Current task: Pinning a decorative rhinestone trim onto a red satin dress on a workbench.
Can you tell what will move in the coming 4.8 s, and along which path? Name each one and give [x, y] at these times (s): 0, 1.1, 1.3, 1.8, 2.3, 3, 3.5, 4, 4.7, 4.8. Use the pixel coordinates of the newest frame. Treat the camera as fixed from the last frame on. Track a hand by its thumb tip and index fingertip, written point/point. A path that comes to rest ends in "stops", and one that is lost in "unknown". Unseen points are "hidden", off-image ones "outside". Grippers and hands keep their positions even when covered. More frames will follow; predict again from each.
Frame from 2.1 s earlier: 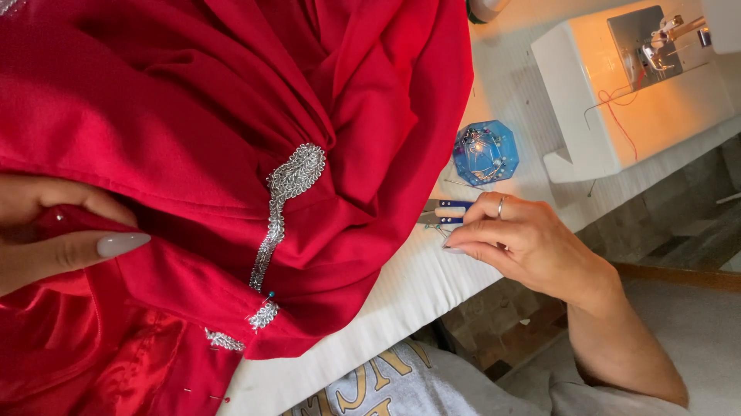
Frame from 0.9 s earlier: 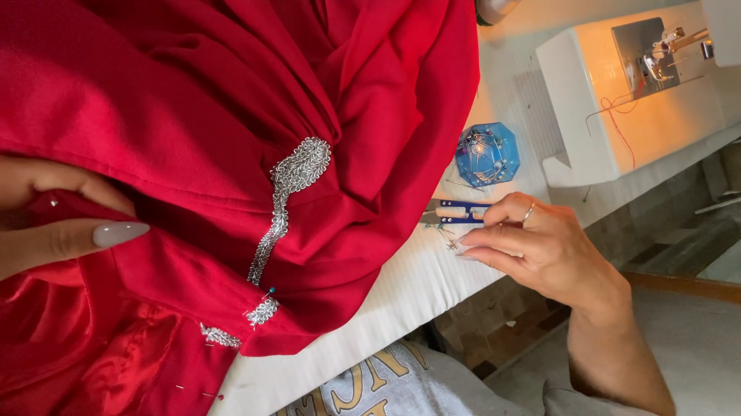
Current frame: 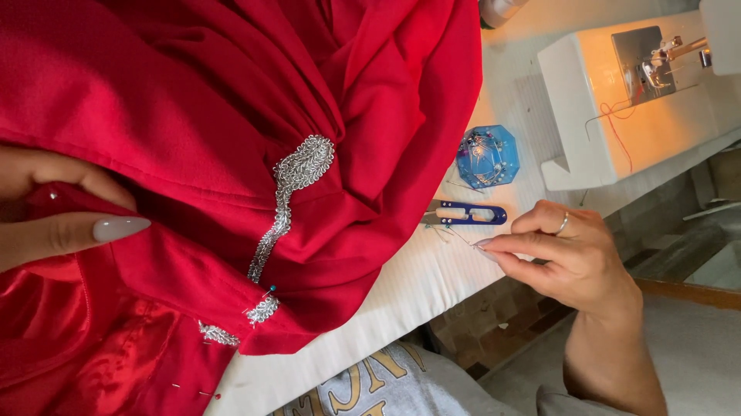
red satin dress with rhinestone trim: [222, 157] [221, 155] [214, 157] [199, 169] [183, 186] [134, 198] [134, 167] [113, 140] [51, 184] [54, 174]
sewing pin with teal head: [465, 242] [455, 235] [449, 232] [458, 231] [446, 229] [466, 212] [448, 204] [337, 158] [156, 219] [166, 232]
left hand: [124, 228]/[137, 218] [127, 225]/[142, 211] [139, 223]/[147, 216] [134, 222]/[159, 234] [127, 227]/[147, 241] [114, 243]/[141, 220] [111, 232]/[147, 191] [136, 217]/[166, 183] [95, 282]/[132, 230] [100, 276]/[143, 226]
right hand: [485, 247]/[490, 241] [472, 238]/[466, 232] [464, 229]/[460, 224] [479, 236]/[474, 226] [464, 233]/[460, 224] [480, 201]/[485, 200] [456, 189]/[466, 178] [336, 143]/[315, 106] [155, 209]/[141, 167] [175, 222]/[155, 179]

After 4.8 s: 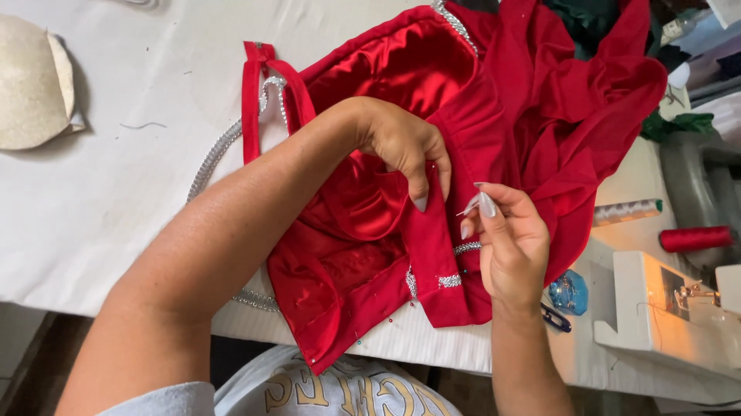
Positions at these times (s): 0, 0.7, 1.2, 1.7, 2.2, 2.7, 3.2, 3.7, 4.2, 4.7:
sewing pin with teal head: [465, 209] [440, 230] [426, 263] [457, 235] [441, 201] [430, 207] [431, 210] [431, 212] [428, 207] [440, 215]
left hand: [420, 209]/[449, 201] [409, 203]/[436, 199] [422, 206]/[432, 205] [417, 207]/[430, 206] [418, 208]/[434, 207] [418, 206]/[438, 208] [415, 205]/[433, 207] [420, 205]/[436, 206] [422, 205]/[437, 209] [416, 223]/[432, 205]
right hand: [486, 207]/[484, 187] [455, 232]/[449, 219] [437, 266]/[426, 254] [471, 241]/[471, 224] [456, 209]/[460, 192] [445, 216]/[446, 206] [440, 218]/[442, 215] [438, 219]/[438, 218] [436, 220]/[428, 216] [455, 214]/[458, 210]

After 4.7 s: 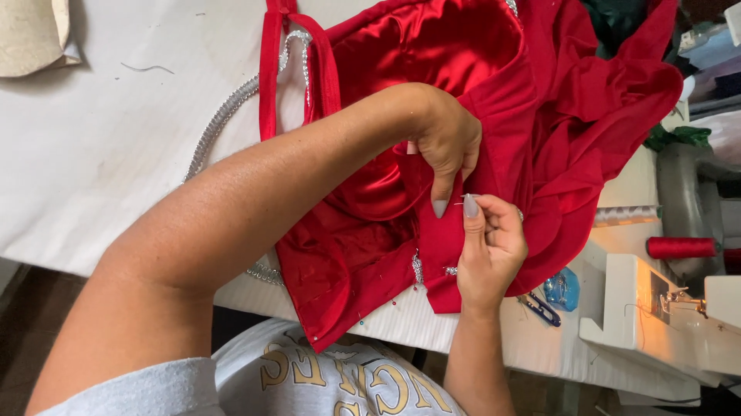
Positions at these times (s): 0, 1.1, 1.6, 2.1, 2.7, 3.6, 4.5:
red satin dress with rhinestone trim: [484, 148] [482, 156] [478, 155] [476, 155] [479, 162] [500, 161] [488, 168]
left hand: [437, 209]/[453, 192] [421, 212]/[442, 206] [418, 211]/[442, 213] [419, 209]/[440, 195] [445, 186]/[443, 187] [434, 181]/[444, 189] [424, 189]/[434, 194]
right hand: [476, 204]/[479, 199] [457, 200]/[456, 219] [461, 203]/[458, 233] [485, 202]/[456, 221] [439, 245]/[456, 214] [443, 252]/[457, 248] [450, 266]/[458, 244]

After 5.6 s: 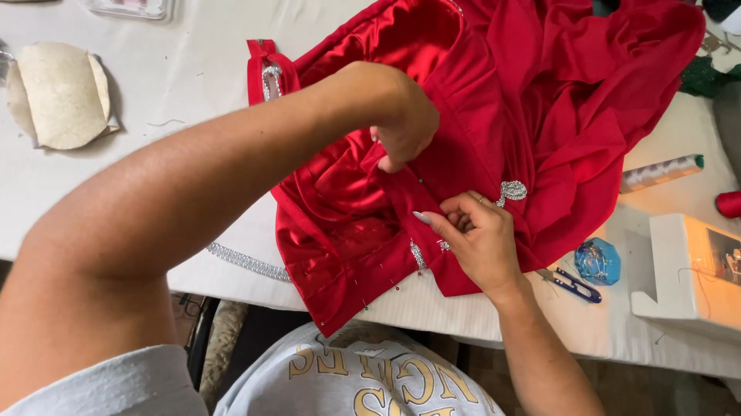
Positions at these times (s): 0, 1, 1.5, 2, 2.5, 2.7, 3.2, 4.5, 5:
red satin dress with rhinestone trim: [454, 139] [466, 134] [456, 138] [486, 132] [476, 133] [475, 133] [475, 135] [470, 139] [462, 149]
sewing pin with dark head: hidden hidden hidden hidden hidden hidden [611, 254] [624, 274] [553, 298]
left hand: [385, 170]/[386, 160] [445, 212]/[446, 197] [432, 218]/[431, 190] [415, 213]/[417, 203] [417, 208]/[422, 196] [417, 206]/[423, 194] [418, 206]/[425, 196] [421, 207]/[422, 198] [425, 210]/[434, 203]
right hand: [422, 220]/[442, 219] [428, 233]/[460, 225] [441, 221]/[458, 216] [470, 234]/[487, 219] [616, 257]/[612, 253] [607, 252]/[598, 248] [627, 263]/[613, 265] [633, 276]/[630, 285] [573, 296]/[580, 307]

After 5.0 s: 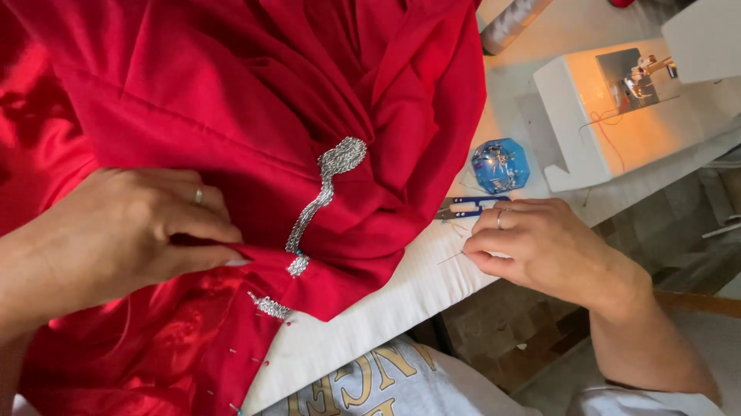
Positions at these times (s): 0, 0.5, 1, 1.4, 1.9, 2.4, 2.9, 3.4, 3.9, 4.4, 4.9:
red satin dress with rhinestone trim: [237, 156] [223, 172] [216, 180] [212, 180] [207, 180] [206, 161] [208, 157] [206, 159] [194, 160] [194, 158] [211, 150]
sewing pin with dark head: [452, 257] [430, 265] [408, 273] [390, 281] [425, 258] [253, 232] [251, 233] [223, 250] [231, 257] [241, 244] [259, 242]
left hand: [232, 271]/[246, 249] [240, 260]/[248, 248] [244, 267]/[244, 253] [243, 264]/[245, 256] [236, 267]/[245, 249] [247, 262]/[258, 236] [250, 255]/[262, 230] [248, 261]/[259, 235] [246, 249]/[255, 234] [244, 254]/[257, 232] [236, 262]/[261, 227]
right hand: [470, 243]/[482, 254] [486, 244]/[478, 259] [430, 271]/[439, 278] [400, 280]/[398, 278] [435, 259]/[445, 242] [264, 233]/[267, 214] [263, 234]/[266, 215] [232, 254]/[226, 253] [232, 264]/[241, 255] [245, 253]/[252, 239] [263, 235]/[265, 220]

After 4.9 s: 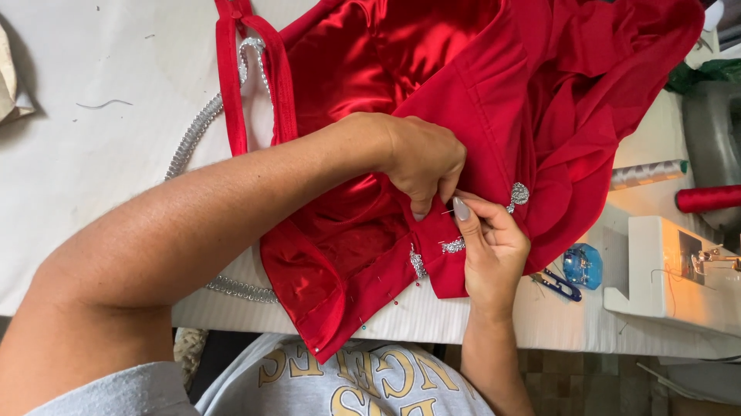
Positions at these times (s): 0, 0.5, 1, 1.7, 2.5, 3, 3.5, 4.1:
red satin dress with rhinestone trim: [465, 136] [458, 143] [452, 146] [475, 137] [468, 145] [479, 125] [422, 155] [431, 180]
sewing pin with dark head: [448, 211] [442, 209] [458, 213] [481, 220] [481, 220] [481, 220] hidden hidden
left hand: [415, 217]/[441, 204] [411, 216]/[433, 210] [410, 211]/[434, 207] [439, 157]/[460, 154] [424, 131]/[436, 124] [376, 90]/[393, 89] [430, 177]/[474, 209] [409, 236]/[401, 240]
right hand: [461, 208]/[460, 200] [445, 210]/[446, 205] [444, 211]/[447, 200] [451, 232]/[470, 224] [454, 256]/[468, 226] [517, 210]/[531, 207] [521, 161]/[547, 169] [418, 284]/[449, 254]

